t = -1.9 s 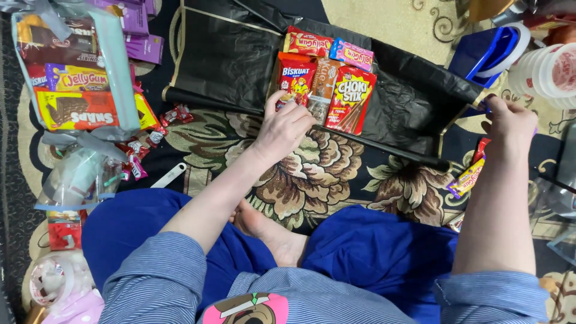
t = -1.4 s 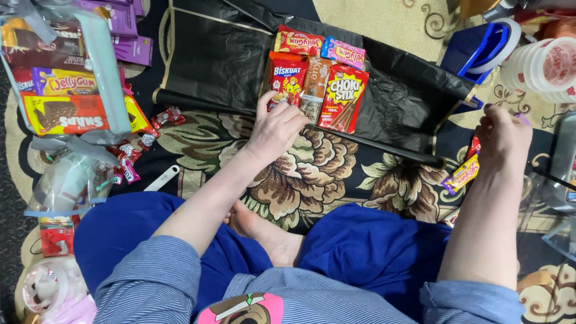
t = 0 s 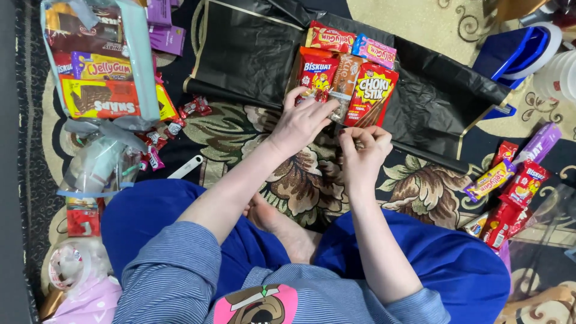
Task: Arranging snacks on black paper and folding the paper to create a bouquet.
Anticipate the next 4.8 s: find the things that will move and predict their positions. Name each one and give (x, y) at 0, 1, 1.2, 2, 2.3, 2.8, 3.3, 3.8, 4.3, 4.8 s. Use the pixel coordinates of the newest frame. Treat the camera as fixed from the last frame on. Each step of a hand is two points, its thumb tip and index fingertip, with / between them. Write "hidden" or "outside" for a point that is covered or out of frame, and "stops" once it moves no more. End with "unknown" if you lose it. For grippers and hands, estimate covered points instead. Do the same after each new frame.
left hand: (331, 119)/(339, 100) (331, 114)/(336, 117) (331, 113)/(336, 117) (333, 115)/(337, 117) (333, 116)/(338, 118) (333, 116)/(337, 115) (339, 120)/(335, 115) (309, 123)/(313, 106) (301, 116)/(299, 108) (299, 114)/(298, 106)
right hand: (342, 133)/(344, 133) (336, 141)/(337, 140) (338, 140)/(337, 143) (331, 139)/(334, 136) (334, 134)/(337, 134) (330, 129)/(338, 139) (331, 141)/(330, 131) (351, 140)/(352, 135) (331, 131)/(333, 118) (316, 116)/(316, 111)

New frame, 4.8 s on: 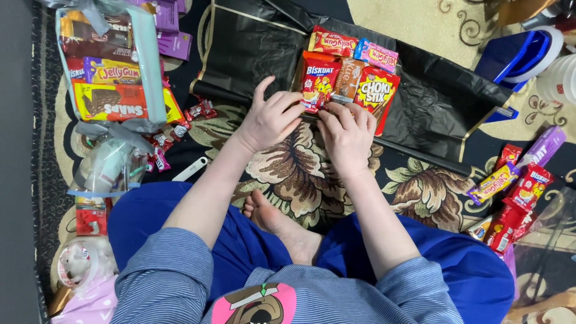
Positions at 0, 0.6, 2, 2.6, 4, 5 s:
bundle of snack packets: (349, 80) (345, 84) (334, 157) (330, 168) stops
black wrapping paper with gold trim: (345, 82) (341, 84) (327, 155) (323, 164) (323, 169) (325, 169)
left hand: (303, 115)/(301, 107) (323, 130)/(318, 127) (287, 93)/(300, 96) (312, 140)/(319, 127) (315, 145)/(329, 135) (328, 138)/(331, 136)
right hand: (319, 117)/(320, 113) (367, 80)/(366, 79) (366, 138)/(358, 121) (354, 149)/(348, 128) (342, 143)/(341, 138) (384, 148)/(376, 142)

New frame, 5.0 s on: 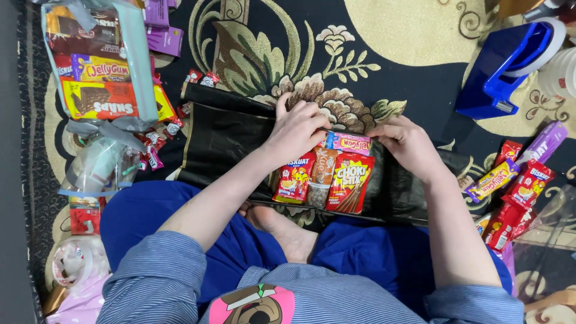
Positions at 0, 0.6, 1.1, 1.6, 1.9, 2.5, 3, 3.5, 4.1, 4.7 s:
bundle of snack packets: (326, 166) (323, 163) (322, 160) (341, 144) (362, 123) (363, 121) (363, 116) (361, 116) stops
black wrapping paper with gold trim: (320, 162) (319, 159) (317, 156) (335, 140) (355, 119) (355, 116) (355, 110) (355, 112) stops
left hand: (323, 131)/(326, 129) (316, 125)/(322, 122) (313, 134)/(317, 122) (314, 187)/(316, 186) (348, 175)/(331, 156) (329, 149)/(331, 154) (313, 83)/(323, 75) (332, 71)/(329, 62) (303, 61)/(311, 59) (310, 85)/(312, 53)
right hand: (380, 141)/(371, 134) (377, 138)/(370, 125) (330, 138)/(332, 125) (354, 121)/(359, 108) (384, 103)/(387, 87) (371, 84)/(368, 62) (361, 89)/(373, 58) (354, 90)/(360, 62) (343, 80)/(342, 67) (324, 62)/(327, 62)

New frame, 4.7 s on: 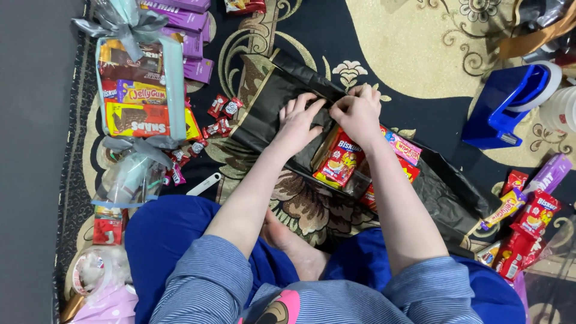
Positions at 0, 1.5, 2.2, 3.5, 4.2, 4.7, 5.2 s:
bundle of snack packets: (367, 164) (367, 160) (367, 159) (377, 171) (381, 172) (363, 149) (345, 122)
black wrapping paper with gold trim: (360, 158) (361, 157) (361, 157) (372, 169) (370, 167) (361, 148) (347, 132)
left hand: (321, 130)/(323, 102) (333, 119)/(325, 98) (354, 124)/(344, 115) (352, 137)/(339, 126) (342, 170)/(336, 162) (341, 190)/(325, 175) (302, 167)/(305, 157)
right hand: (334, 111)/(337, 110) (368, 136)/(365, 121) (425, 189)/(423, 172) (400, 183)/(410, 162) (438, 169)/(451, 149) (421, 169)/(422, 153) (388, 177)/(383, 170)

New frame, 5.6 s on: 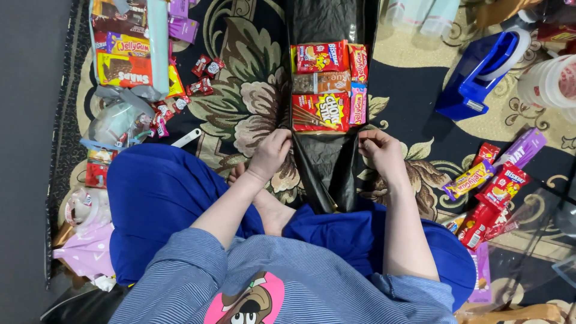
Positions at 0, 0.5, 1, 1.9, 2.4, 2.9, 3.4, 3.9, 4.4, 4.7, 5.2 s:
black wrapping paper with gold trim: (328, 95) (327, 94) (327, 94) (331, 103) (335, 117) (334, 127) (333, 128) (337, 133) (340, 136) (336, 133) (333, 131)
left hand: (291, 142)/(293, 136) (299, 149)/(301, 140) (307, 139)/(289, 132) (292, 156)/(287, 139) (286, 176)/(283, 146) (297, 179)/(284, 148) (292, 173)/(290, 140) (291, 188)/(294, 171) (305, 198)/(308, 181) (302, 197)/(306, 177) (302, 201)/(312, 176)
right hand: (365, 143)/(360, 136) (358, 146)/(353, 137) (349, 146)/(348, 139) (359, 156)/(359, 146) (327, 187)/(352, 168) (304, 213)/(297, 203) (337, 189)/(363, 162) (295, 206)/(304, 189) (305, 213)/(307, 207) (315, 209)/(316, 205) (327, 217)/(329, 211)

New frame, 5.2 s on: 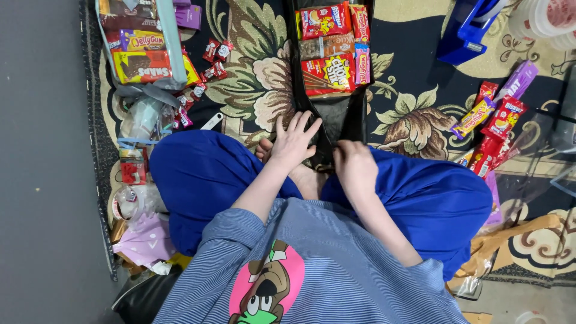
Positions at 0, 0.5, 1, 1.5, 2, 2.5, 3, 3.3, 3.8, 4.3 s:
left hand: (312, 148)/(318, 121) (313, 152)/(319, 122) (314, 152)/(320, 120) (313, 151)/(320, 119) (314, 152)/(314, 115) (297, 125)/(308, 110) (300, 122)/(307, 107) (300, 124)/(309, 113) (338, 135)/(339, 108) (332, 134)/(338, 103)
right hand: (338, 153)/(340, 147) (358, 127)/(369, 114) (336, 130)/(350, 110) (346, 139)/(335, 116) (349, 123)/(339, 111) (355, 123)/(344, 103) (351, 115)/(342, 109) (353, 124)/(342, 112) (354, 121)/(342, 107) (352, 121)/(352, 118)

